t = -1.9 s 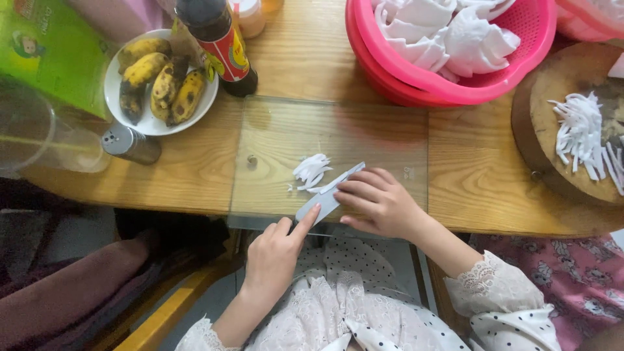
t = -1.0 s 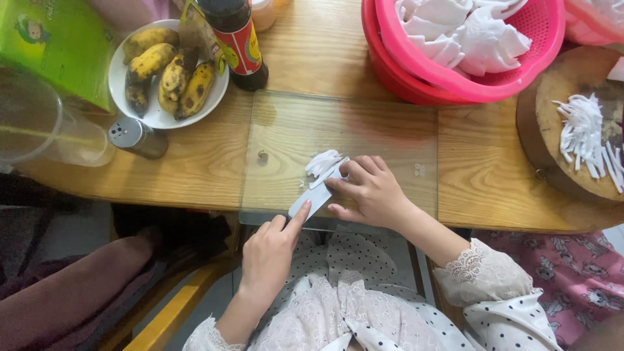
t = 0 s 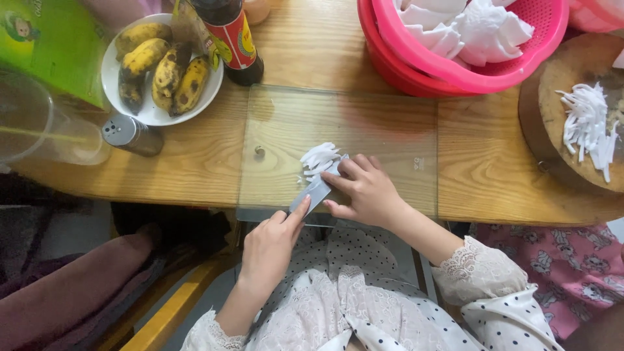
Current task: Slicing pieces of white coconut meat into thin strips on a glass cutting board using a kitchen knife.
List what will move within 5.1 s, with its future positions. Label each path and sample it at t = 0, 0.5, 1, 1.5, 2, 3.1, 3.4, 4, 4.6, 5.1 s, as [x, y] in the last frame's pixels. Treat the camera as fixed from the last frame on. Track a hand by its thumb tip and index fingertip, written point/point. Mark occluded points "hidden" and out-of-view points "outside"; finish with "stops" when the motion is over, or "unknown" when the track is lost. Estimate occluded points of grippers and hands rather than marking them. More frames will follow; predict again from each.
black-handled kitchen knife: [309, 197] [312, 194] [349, 192] [348, 195] [350, 191] [352, 184] [344, 183] [323, 200] [314, 202] [325, 195]
narrow coconut piece: hidden [366, 171] [368, 166] [364, 162] [365, 160] [358, 170] [362, 176] [371, 189] [370, 187] [364, 177]
left hand: [299, 223]/[308, 201] [306, 229]/[305, 196] [327, 245]/[344, 204] [322, 248]/[344, 209] [324, 245]/[348, 204] [320, 238]/[349, 195] [334, 217]/[351, 183] [279, 234]/[316, 202] [299, 243]/[303, 211] [308, 236]/[314, 205]
right hand: [325, 203]/[324, 178] [370, 190]/[366, 180] [370, 182]/[365, 177] [369, 179]/[367, 176] [367, 179]/[369, 178] [366, 189]/[366, 187] [359, 188]/[362, 183] [348, 173]/[349, 167] [375, 185]/[362, 177] [375, 197]/[364, 188]

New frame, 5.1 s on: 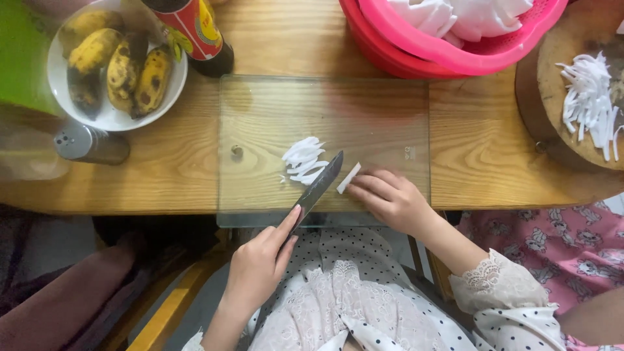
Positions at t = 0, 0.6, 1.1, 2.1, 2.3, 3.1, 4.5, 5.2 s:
black-handled kitchen knife: [309, 197] [322, 199] [335, 197] [327, 183] [319, 190] [263, 197] [320, 181] [314, 170]
bunch of thin coconut strips: [304, 160] [304, 160] [304, 160] [304, 160] [304, 160] [304, 160] [339, 142] [349, 144]
narrow coconut piece: [348, 177] [348, 172] [347, 169] hidden hidden [340, 161] hidden hidden
left hand: [293, 241]/[297, 208] [305, 250]/[316, 209] [311, 258]/[328, 213] [314, 221]/[323, 192] [298, 223]/[315, 198] [252, 242]/[253, 209] [317, 219]/[310, 184] [305, 214]/[300, 175]
right hand: [362, 197]/[350, 187] [352, 192]/[345, 183] [355, 190]/[350, 184] [365, 183]/[352, 176] [378, 167]/[366, 157] [361, 162]/[332, 130] [337, 137]/[348, 118] [346, 132]/[349, 111]

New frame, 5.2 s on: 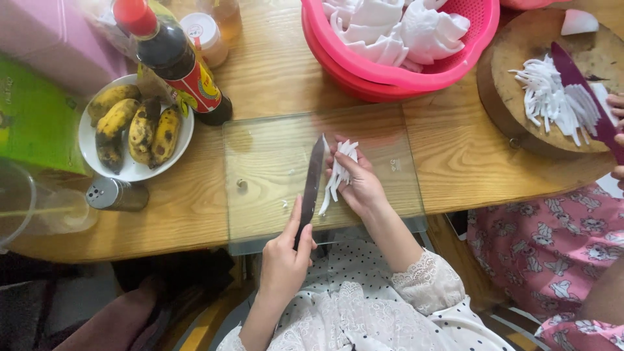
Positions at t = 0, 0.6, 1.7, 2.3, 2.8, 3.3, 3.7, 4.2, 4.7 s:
black-handled kitchen knife: [311, 190] [288, 175] [285, 175] [280, 173] [279, 174] [319, 213] [326, 215] [331, 208] [334, 200]
bunch of thin coconut strips: [341, 166] [430, 118] hidden hidden hidden hidden hidden hidden hidden
curved coconut sliver: hidden [324, 197] [324, 197] [326, 206] [339, 195] [336, 197] stops
left hand: [308, 229]/[299, 196] [287, 213]/[275, 180] [276, 205]/[274, 177] [274, 204]/[271, 174] [275, 204]/[272, 173] [310, 249]/[307, 227] [315, 266]/[320, 227] [312, 266]/[325, 220] [308, 249]/[333, 204]
right hand: [336, 154]/[336, 137] [429, 99]/[412, 101] outside [335, 209]/[330, 200] [353, 188]/[345, 173] [347, 198]/[338, 195] [346, 200]/[338, 196] [344, 201]/[341, 196] [347, 199]/[346, 196]

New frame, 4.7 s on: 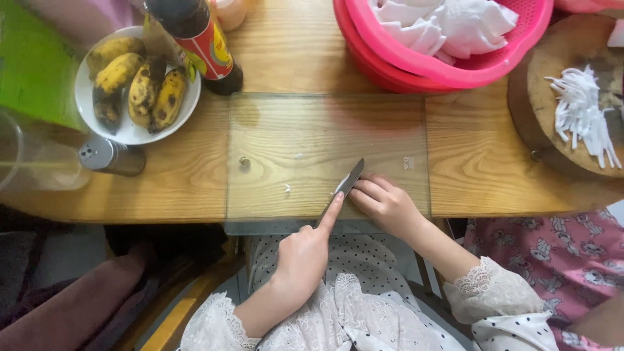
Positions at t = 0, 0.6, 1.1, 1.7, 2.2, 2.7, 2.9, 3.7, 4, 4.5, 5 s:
black-handled kitchen knife: [339, 193] [314, 202] [320, 198] [302, 178] [304, 177] [305, 172] [309, 169] [307, 174] [303, 174] [267, 166] [279, 166]
broad flat coconut slice: hidden hidden hidden hidden [473, 23] [473, 23] [473, 23] [475, 24] outside [367, 127] [333, 160]
left hand: [306, 240]/[339, 197] [308, 231]/[314, 193] [309, 225]/[318, 193] [297, 206]/[301, 179] [296, 205]/[303, 180] [297, 201]/[301, 171] [301, 198]/[305, 169] [299, 203]/[306, 171] [295, 205]/[303, 172] [270, 195]/[263, 172] [281, 196]/[278, 166]
right hand: [354, 195]/[354, 192] [363, 184]/[356, 179] [350, 180]/[335, 168] outside outside outside outside [503, 21]/[498, 24] outside [403, 109]/[398, 110] [371, 198]/[368, 184]

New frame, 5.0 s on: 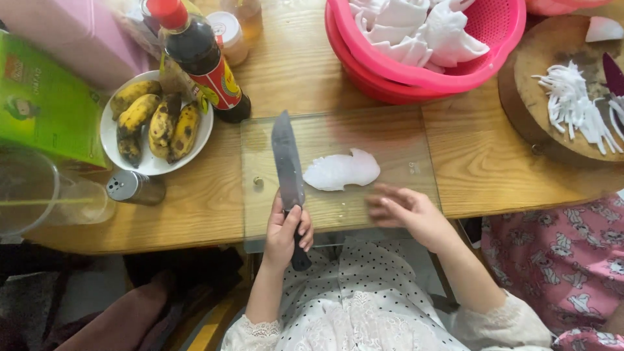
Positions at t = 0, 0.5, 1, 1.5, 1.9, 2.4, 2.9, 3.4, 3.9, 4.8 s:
black-handled kitchen knife: [291, 180] [331, 187] [338, 188] [334, 183] [322, 206] [309, 214] [320, 217] [301, 205] [337, 223] [336, 228]
broad flat coconut slice: [341, 170] [336, 168] [339, 167] [364, 166] [364, 174] [364, 203] [354, 200] [359, 199] [361, 194] [360, 189]
left hand: [295, 209]/[290, 181] [330, 234]/[325, 195] [333, 235]/[337, 196] [333, 205]/[330, 171] [322, 238]/[321, 208] [310, 247]/[304, 217] [311, 254]/[312, 222] [299, 242]/[293, 209] [330, 269]/[328, 231] [311, 287]/[339, 240]
right hand: [382, 201]/[377, 190] [350, 184]/[348, 172] [350, 178]/[348, 175] [353, 189]/[350, 178] [374, 198]/[371, 181] [373, 226]/[368, 208] [342, 217]/[343, 199] [363, 221]/[357, 198] [356, 218]/[350, 206] [352, 212]/[344, 203]

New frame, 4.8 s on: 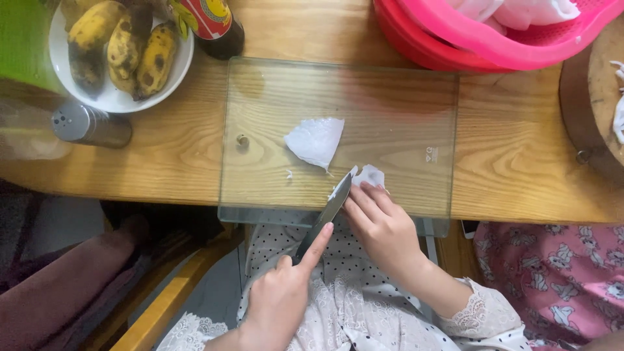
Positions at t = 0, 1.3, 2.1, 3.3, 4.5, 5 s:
black-handled kitchen knife: [327, 215] [294, 221] [295, 215] [329, 213] [304, 227] [296, 244]
broad flat coconut slice: [364, 180] [341, 197] [349, 194] [364, 179] [349, 219] [349, 219]
thin coconut strip: hidden hidden hidden [340, 184] [322, 200] [275, 189]
left hand: [288, 273]/[327, 231] [277, 257]/[290, 229] [281, 269]/[279, 231] [300, 269]/[329, 229] [263, 260]/[307, 231] [277, 278]/[292, 252]
right hand: [349, 206]/[340, 194] [307, 230]/[305, 190] [354, 207]/[353, 193] [347, 202]/[348, 197] [323, 202]/[324, 197] [292, 190]/[274, 178]

